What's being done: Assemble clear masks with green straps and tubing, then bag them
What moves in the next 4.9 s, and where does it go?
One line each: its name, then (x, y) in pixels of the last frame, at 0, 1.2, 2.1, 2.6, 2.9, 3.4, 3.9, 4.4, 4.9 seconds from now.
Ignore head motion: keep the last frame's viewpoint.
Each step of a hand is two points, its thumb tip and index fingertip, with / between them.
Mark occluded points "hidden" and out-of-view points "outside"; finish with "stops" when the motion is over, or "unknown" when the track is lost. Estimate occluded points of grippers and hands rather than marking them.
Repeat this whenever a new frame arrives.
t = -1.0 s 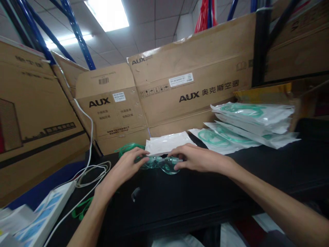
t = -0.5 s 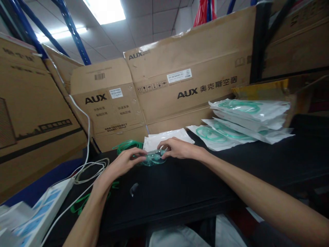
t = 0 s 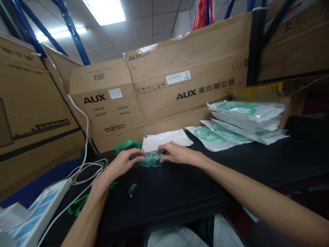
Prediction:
white and clear packaging bag: (246, 110) (246, 110) (246, 110) (249, 103) (229, 85) (157, 122) (151, 124) (162, 123) (162, 122)
clear green-tinted mask: hidden hidden hidden hidden hidden hidden (158, 126) (165, 123) (176, 123)
coiled green tubing: (240, 108) (240, 108) (240, 108) (206, 114) (187, 117) (157, 122) (150, 122) (161, 122) (171, 122)
left hand: (145, 157)/(147, 156) (144, 157)/(144, 156) (184, 146)/(183, 147) (212, 163)/(212, 163) (200, 145)/(200, 140) (161, 122)/(163, 122) (149, 127)/(150, 127) (162, 130)/(161, 128) (147, 126)/(151, 125)

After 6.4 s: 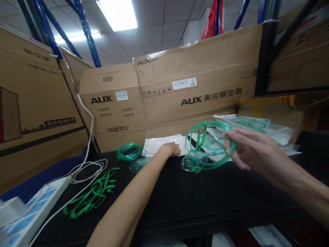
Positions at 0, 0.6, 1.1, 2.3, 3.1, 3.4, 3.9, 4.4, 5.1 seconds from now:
clear green-tinted mask: (194, 162) (172, 188) (168, 181) (169, 185) (168, 184) (149, 171) (149, 180) (150, 179) (153, 176)
coiled green tubing: (210, 145) (187, 188) (187, 189) (188, 189) (184, 191) (182, 189) (187, 190) (197, 185) (191, 156)
green elastic strap: (200, 139) (181, 175) (181, 172) (178, 170) (178, 170) (169, 174) (161, 185) (164, 185) (162, 182)
right hand: (227, 133)/(223, 138) (203, 170)/(203, 170) (180, 184)/(182, 185) (185, 188)/(185, 197) (182, 189)/(183, 196) (182, 189)/(183, 195) (197, 219)/(192, 206) (222, 191)/(211, 193) (187, 138)/(183, 143)

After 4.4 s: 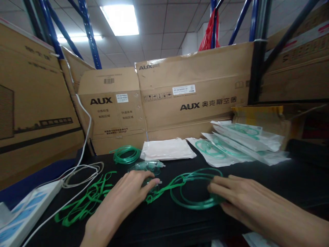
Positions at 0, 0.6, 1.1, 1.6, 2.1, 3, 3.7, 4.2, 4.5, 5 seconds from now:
clear green-tinted mask: (149, 183) (152, 180) (141, 188) stops
coiled green tubing: (197, 189) (192, 160) (165, 182) (171, 180) (173, 176) (172, 181) (164, 165) (126, 146) (126, 151) (127, 151)
left hand: (159, 179)/(157, 178) (165, 170)/(164, 160) (149, 153)/(150, 155) (157, 158)/(156, 152) (145, 151)/(148, 152) (154, 161)/(158, 148) (147, 155)/(146, 149) (117, 140)/(115, 141) (116, 151)/(113, 150) (119, 149)/(113, 149)
right hand: (221, 195)/(211, 197) (188, 142)/(184, 147) (178, 155)/(170, 159) (171, 156)/(168, 156) (183, 145)/(176, 148) (176, 158)/(170, 145) (178, 152)/(172, 141) (189, 146)/(183, 140) (184, 153)/(178, 153) (182, 160)/(179, 166)

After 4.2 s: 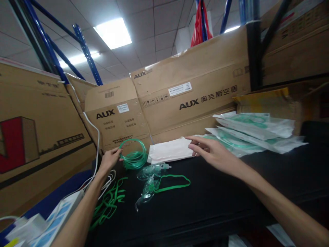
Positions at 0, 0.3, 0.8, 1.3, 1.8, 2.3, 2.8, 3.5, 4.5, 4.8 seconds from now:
clear green-tinted mask: (149, 189) (149, 189) (149, 189) (150, 184) (165, 171) (167, 163) (167, 168) (171, 167) (175, 165) (175, 168)
coiled green tubing: (133, 152) (134, 156) stops
green elastic strap: (173, 182) (173, 182) (173, 182) (173, 182) (185, 183) (172, 195) (174, 204) (184, 200) (168, 196) (165, 199)
left hand: (124, 149)/(123, 149) (125, 158)/(123, 157) (128, 156)/(122, 156) (155, 186)/(146, 196) (169, 174)/(165, 168) (166, 163)/(167, 166) (170, 168)/(171, 162) (172, 171)/(178, 167) (168, 169)/(167, 173) (162, 171)/(159, 175)
right hand: (189, 145)/(183, 140) (185, 153)/(181, 153) (184, 160)/(183, 166) (174, 180)/(172, 180) (170, 173)/(163, 165) (172, 160)/(173, 157) (171, 164)/(174, 163) (168, 165)/(166, 164) (172, 160)/(170, 160) (172, 164)/(169, 163)

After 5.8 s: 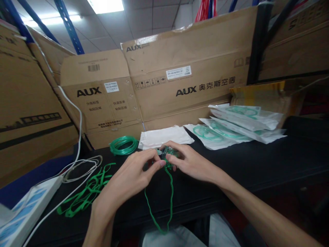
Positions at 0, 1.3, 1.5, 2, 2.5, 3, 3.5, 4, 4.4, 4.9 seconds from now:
clear green-tinted mask: (169, 154) (173, 154) (172, 153) (170, 157) (170, 154) (169, 156) (167, 158) (169, 153) (175, 149) (172, 151)
green elastic strap: (161, 196) (166, 187) (164, 186) (161, 182) (161, 182) (152, 189) (159, 191) (156, 197) (125, 153) hidden
left hand: (164, 162)/(159, 169) (166, 156)/(166, 161) (164, 153)/(163, 157) (163, 153)/(163, 157) (163, 156)/(158, 163) (163, 159)/(156, 168) (164, 155)/(163, 160) (165, 160)/(160, 171) (120, 139)/(119, 145) unknown
right hand: (166, 157)/(159, 154) (171, 162)/(161, 154) (167, 160)/(158, 150) (163, 153)/(154, 148) (166, 150)/(158, 142) (166, 152)/(158, 143) (165, 158)/(153, 146) (172, 150)/(162, 138) (175, 144)/(168, 136) (172, 147)/(165, 140)

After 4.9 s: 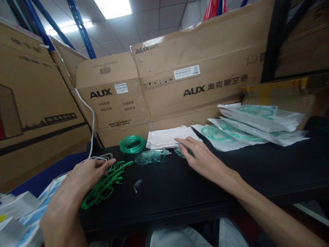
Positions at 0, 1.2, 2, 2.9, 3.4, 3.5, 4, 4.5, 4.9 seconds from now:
clear green-tinted mask: (181, 150) (172, 164) (175, 163) (178, 164) (178, 166) (178, 166) (180, 165) (178, 167) (179, 169)
right hand: (180, 147)/(173, 140) (175, 158)/(169, 155) (176, 162)/(170, 154) (175, 163)/(168, 155) (175, 166)/(168, 162) (175, 167)/(168, 163) (176, 164)/(169, 160) (175, 167)/(167, 160) (175, 169)/(166, 163)

